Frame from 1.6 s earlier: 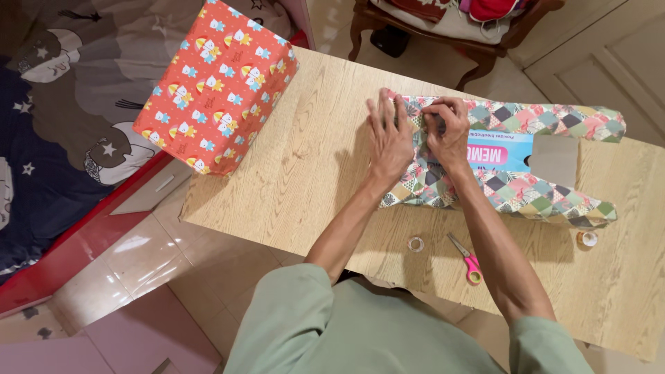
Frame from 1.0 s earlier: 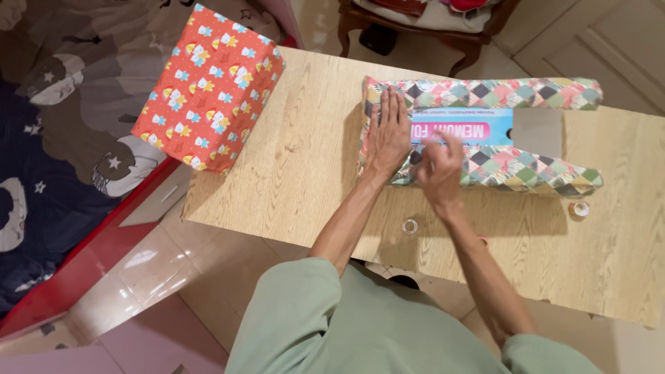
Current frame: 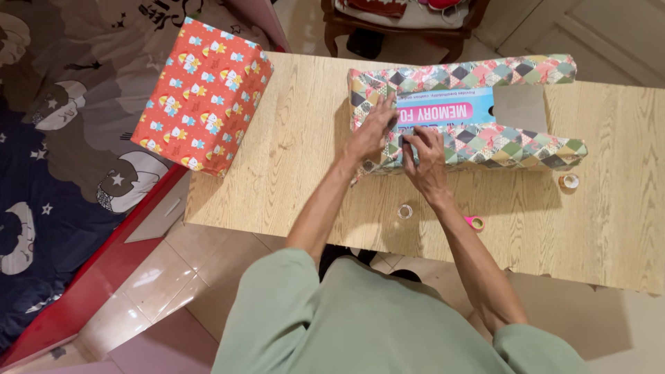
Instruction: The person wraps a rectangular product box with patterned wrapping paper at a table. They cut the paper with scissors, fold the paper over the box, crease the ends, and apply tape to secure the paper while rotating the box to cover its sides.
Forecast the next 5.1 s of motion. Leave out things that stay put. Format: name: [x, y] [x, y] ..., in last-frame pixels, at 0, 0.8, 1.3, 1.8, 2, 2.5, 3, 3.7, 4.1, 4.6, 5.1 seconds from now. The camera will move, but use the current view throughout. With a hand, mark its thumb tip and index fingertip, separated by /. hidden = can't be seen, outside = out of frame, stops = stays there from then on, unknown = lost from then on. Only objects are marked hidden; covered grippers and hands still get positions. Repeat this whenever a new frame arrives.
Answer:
small clear tape roll: [405, 211] [405, 211] [413, 191] [413, 128] [406, 120] [402, 125] [402, 121] [403, 125] [402, 125] [406, 132] [403, 127]
left hand: [382, 131]/[398, 110] [396, 128]/[393, 102] [391, 124]/[395, 116] [397, 134]/[402, 120] [402, 130]/[402, 113] [396, 123]/[400, 118] [399, 124]/[400, 118] [396, 127]/[398, 124] [402, 128]/[400, 119] [403, 145]/[416, 114] [400, 131]/[401, 123]
right hand: [405, 146]/[406, 135] [405, 201]/[411, 194] [419, 187]/[422, 186] [421, 130]/[422, 121] [413, 123]/[414, 114] [411, 129]/[411, 117] [405, 130]/[411, 119] [410, 126]/[409, 118] [412, 129]/[408, 121] [414, 133]/[408, 132] [416, 127]/[415, 124]

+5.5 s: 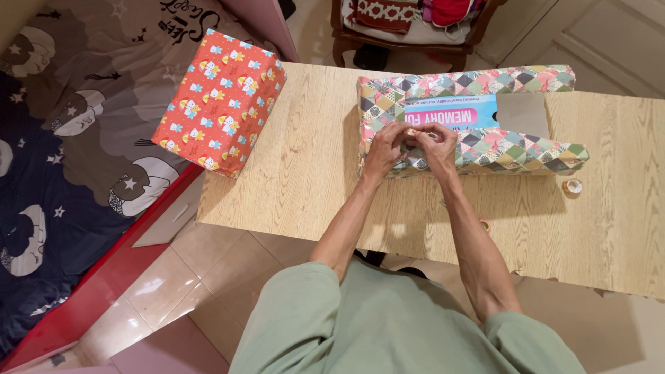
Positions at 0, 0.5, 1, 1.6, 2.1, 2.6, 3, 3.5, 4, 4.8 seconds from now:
right hand: [416, 131]/[414, 128] [417, 130]/[414, 128] [418, 130]/[414, 127] [417, 128]/[416, 126] [415, 127]/[415, 128] [417, 127]/[416, 128] [413, 128]/[411, 127] [415, 128]/[415, 130] [427, 120]/[416, 122] [418, 125]/[414, 127]

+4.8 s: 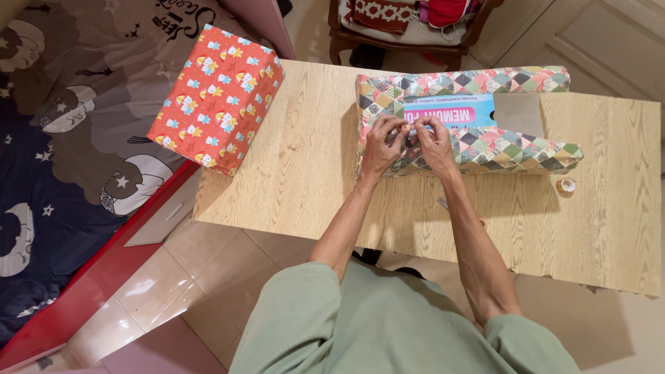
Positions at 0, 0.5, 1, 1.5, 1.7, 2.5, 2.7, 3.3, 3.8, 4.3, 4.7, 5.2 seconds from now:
small clear tape roll: [410, 129] [407, 127] [408, 121] [390, 115] [390, 108] [397, 104] [394, 100] [405, 104] [416, 96] stops
left hand: [408, 129]/[405, 123] [406, 132]/[405, 122] [398, 123]/[399, 120] [377, 110]/[380, 109] [378, 104]/[378, 105] [386, 96]/[385, 100] [384, 92]/[383, 97] [399, 97]/[401, 100] [401, 93]/[400, 97] stops
right hand: [419, 124]/[414, 125] [411, 126]/[411, 126] [409, 134]/[415, 111] [397, 123]/[406, 123] [397, 118]/[405, 119] [401, 116]/[405, 117] [402, 117]/[407, 117] [405, 113]/[409, 97] [415, 99]/[418, 93] [415, 95]/[416, 90] stops

